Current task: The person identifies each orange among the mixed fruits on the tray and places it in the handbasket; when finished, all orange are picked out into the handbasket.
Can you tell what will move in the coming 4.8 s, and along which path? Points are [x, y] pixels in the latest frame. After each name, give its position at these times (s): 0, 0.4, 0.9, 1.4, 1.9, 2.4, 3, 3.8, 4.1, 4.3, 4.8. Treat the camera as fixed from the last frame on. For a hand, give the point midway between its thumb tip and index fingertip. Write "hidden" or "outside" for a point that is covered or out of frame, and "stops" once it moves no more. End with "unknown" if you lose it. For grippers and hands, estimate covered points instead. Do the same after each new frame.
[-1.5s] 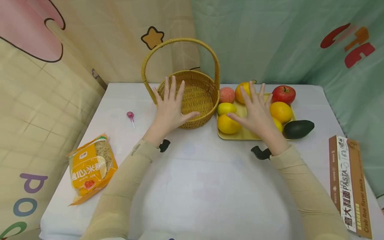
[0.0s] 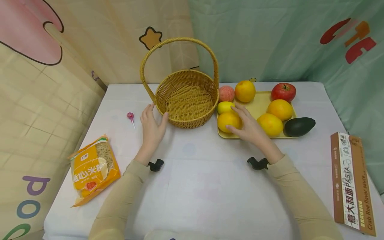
orange: [229, 122] [229, 122] [230, 123] [229, 119] [202, 107] [180, 106] [170, 110] stops
left hand: [159, 108] [162, 110] [161, 110] [159, 114] stops
right hand: [228, 116] [229, 119] [231, 122] [229, 118] [202, 106] [178, 105] [169, 109] [212, 107] [246, 106] [263, 106] [271, 117]

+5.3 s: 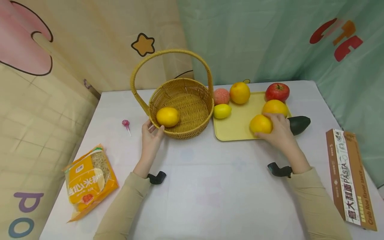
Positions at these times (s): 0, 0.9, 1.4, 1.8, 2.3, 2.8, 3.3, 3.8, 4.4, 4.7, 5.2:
orange: [261, 125] [241, 117] [207, 109] [190, 115] [180, 122] [176, 123] [181, 122] stops
orange: [275, 110] [275, 110] [275, 110] [275, 110] [275, 110] [275, 110] [275, 110] [275, 110] [275, 110] [256, 121] [255, 121]
right hand: [260, 124] [240, 115] [206, 108] [187, 113] [178, 121] [173, 121] [180, 116] [229, 110] [259, 111] [257, 114] [256, 116]

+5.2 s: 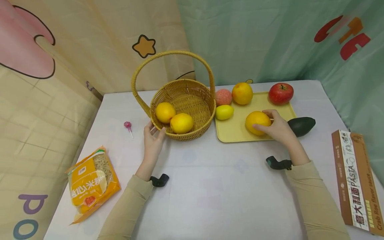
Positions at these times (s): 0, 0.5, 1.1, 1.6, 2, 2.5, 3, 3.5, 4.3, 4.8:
orange: [257, 123] [249, 120] [209, 102] [191, 101] stops
right hand: [258, 117] [251, 114] [209, 100] [188, 98] [186, 99] [189, 98] [217, 98] [253, 91] [242, 86] [244, 88]

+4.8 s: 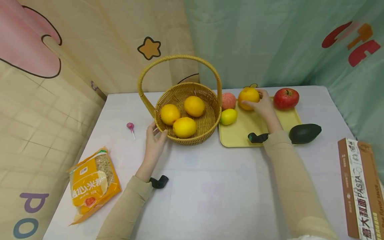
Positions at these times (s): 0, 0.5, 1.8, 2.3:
orange: [248, 99] [243, 101] [202, 118] [204, 119]
right hand: [250, 94] [245, 96] [201, 116] [202, 116]

